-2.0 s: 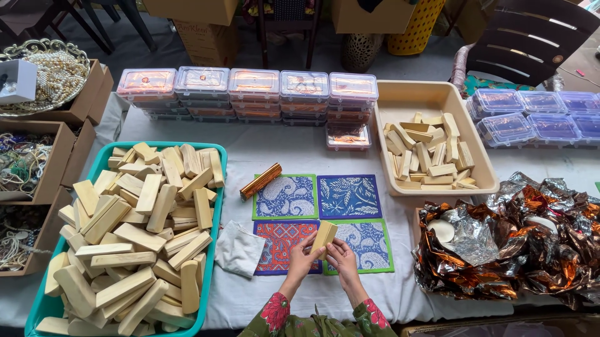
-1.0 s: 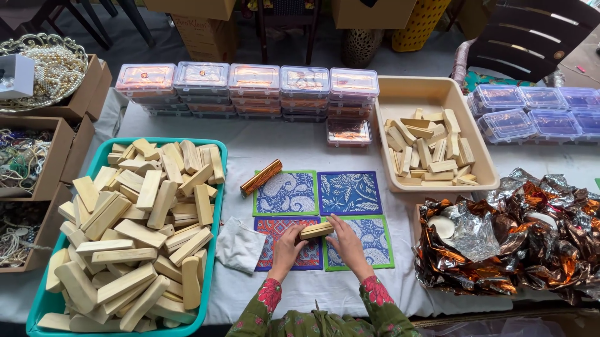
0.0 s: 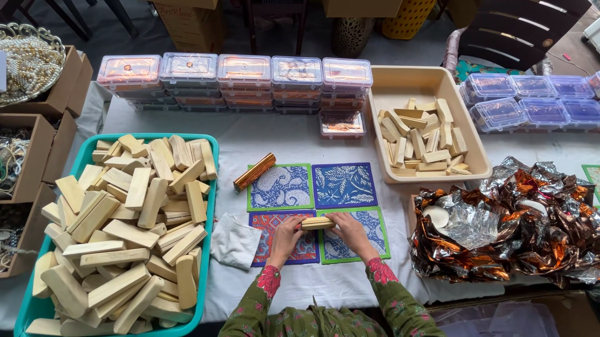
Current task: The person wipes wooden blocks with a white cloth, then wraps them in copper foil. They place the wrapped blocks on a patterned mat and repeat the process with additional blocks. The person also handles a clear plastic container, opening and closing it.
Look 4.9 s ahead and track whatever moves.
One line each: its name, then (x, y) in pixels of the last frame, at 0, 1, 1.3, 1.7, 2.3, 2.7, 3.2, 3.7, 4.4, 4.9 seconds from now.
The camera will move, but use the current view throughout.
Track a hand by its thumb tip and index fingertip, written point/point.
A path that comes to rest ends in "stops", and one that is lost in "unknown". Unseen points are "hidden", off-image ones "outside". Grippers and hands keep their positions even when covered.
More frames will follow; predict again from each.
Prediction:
small stack of wooden blocks: (317, 223) (317, 225) (319, 222) (319, 222) (319, 222) (319, 222) (319, 222) (324, 224) (331, 226) (355, 237)
copper foil sheet: (469, 225) (469, 225) (469, 225) (469, 225) (484, 229) (521, 236) (363, 211) (313, 219) (285, 211) (284, 210)
left hand: (304, 232)/(306, 216) (305, 233)/(306, 216) (306, 243)/(288, 214) (289, 242)/(277, 228) (294, 247)/(284, 236) (293, 247)/(283, 237) (292, 238)/(291, 228) (283, 217)/(285, 213) (296, 236)/(304, 234) (307, 230)/(305, 229)
right hand: (332, 231)/(326, 215) (332, 231)/(327, 216) (340, 238)/(352, 214) (460, 237)/(468, 229) (469, 245)/(473, 245) (545, 262)/(548, 263) (394, 235)/(392, 230) (366, 233)/(359, 232) (335, 236)/(333, 221) (357, 246)/(360, 228)

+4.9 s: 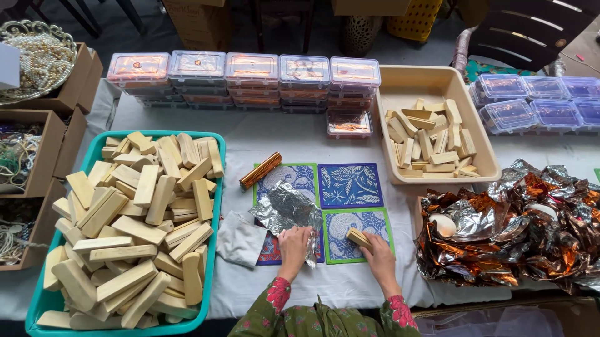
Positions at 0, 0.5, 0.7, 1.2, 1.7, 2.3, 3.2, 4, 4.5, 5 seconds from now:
small stack of wooden blocks: (359, 239) (328, 227) (315, 221) (329, 224) (325, 235) (324, 234) (325, 234) (327, 235) (326, 231) (324, 229)
copper foil sheet: (288, 212) (319, 200) (320, 199) (322, 207) (319, 208) (318, 207) (320, 207) (321, 206) stops
left hand: (310, 231)/(309, 230) (325, 247)/(328, 237) (325, 247)/(328, 240) (324, 247)/(318, 227) (319, 246)/(317, 228) (319, 246)/(312, 227) (318, 259)/(317, 252) (321, 249)/(318, 234) (318, 241)/(317, 227) (318, 238)/(317, 223)
right hand: (360, 248)/(363, 231) (332, 237)/(335, 216) (318, 227)/(320, 210) (332, 229)/(332, 215) (325, 242)/(321, 226) (332, 245)/(330, 223) (333, 245)/(331, 224) (339, 247)/(331, 222) (337, 241)/(334, 221) (335, 240)/(332, 224)

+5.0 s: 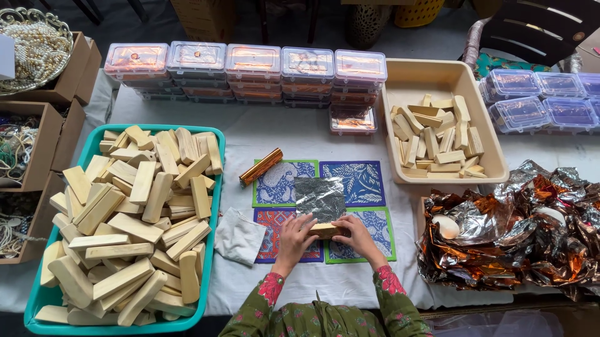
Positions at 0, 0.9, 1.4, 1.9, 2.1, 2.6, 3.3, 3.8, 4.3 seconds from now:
right hand: (334, 239)/(332, 223) (329, 242)/(326, 223) (332, 230)/(327, 212) (331, 232)/(325, 215) (330, 233)/(325, 217) (330, 243)/(326, 227) (326, 232)/(326, 219) stops

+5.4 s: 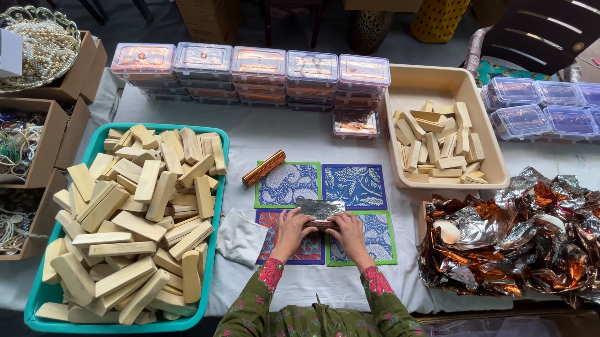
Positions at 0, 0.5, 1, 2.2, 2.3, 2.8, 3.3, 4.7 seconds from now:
small stack of wooden blocks: (321, 225) (320, 221) (321, 221) (322, 225) (321, 223) (320, 218) (326, 215) (336, 277)
copper foil sheet: (321, 213) (319, 212) (320, 214) (322, 222) (321, 223) (320, 218) (326, 215) (336, 277)
left hand: (315, 229)/(312, 219) (315, 222)/(311, 212) (312, 221)/(315, 209) (314, 234)/(317, 217) (313, 230)/(316, 216) (313, 227)/(314, 211) (318, 227)/(314, 216) (320, 269)/(331, 257)
right hand: (327, 231)/(329, 219) (327, 224)/(330, 212) (326, 221)/(329, 211) (328, 231)/(328, 217) (329, 228)/(329, 215) (329, 218)/(330, 210) (339, 218)/(356, 206) (338, 258)/(332, 263)

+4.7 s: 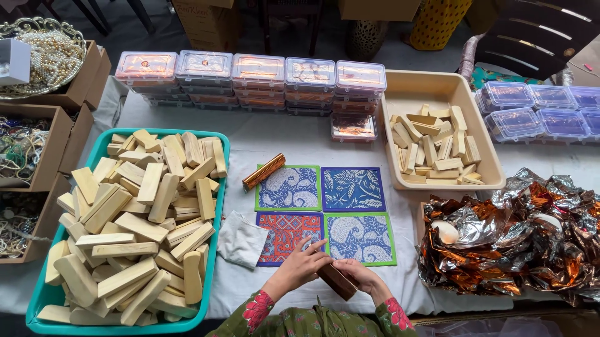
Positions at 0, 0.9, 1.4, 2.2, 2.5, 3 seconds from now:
small stack of wooden blocks: (335, 279) (330, 258) (318, 241) (280, 190) (272, 179) (265, 175)
copper foil sheet: (335, 279) (330, 258) (318, 241) (280, 190) (272, 179) (265, 175)
left hand: (318, 271)/(330, 259) (320, 274)/(317, 255) (308, 250)/(302, 238) (267, 198)/(266, 199) (262, 188)/(261, 190) (256, 184)/(255, 188)
right hand: (336, 260)/(331, 266) (338, 271)/(334, 245) (331, 245)/(330, 230) (294, 188)/(294, 185) (285, 176)/(288, 175) (277, 170)/(288, 164)

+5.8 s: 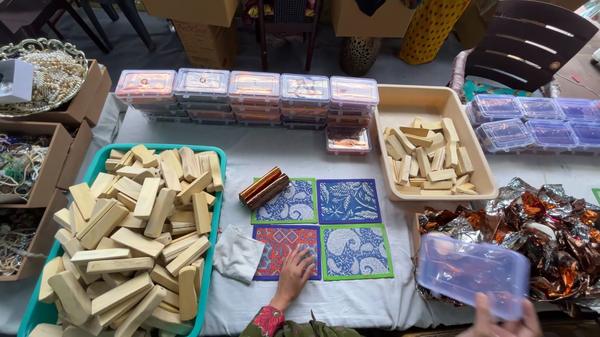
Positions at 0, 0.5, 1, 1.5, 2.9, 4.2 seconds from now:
clear plastic container: (472, 273) (322, 225) (323, 228) (322, 230) stops
left hand: (315, 269)/(312, 253) (301, 256)/(296, 239) (298, 239)/(302, 226) (304, 246)/(303, 237) (313, 220)/(309, 219) (254, 254)/(252, 249)
right hand: (479, 299)/(505, 297) (340, 265)/(356, 244) (328, 259)/(327, 230) (336, 255)/(330, 237) (341, 246)/(353, 224) (332, 256)/(348, 234)

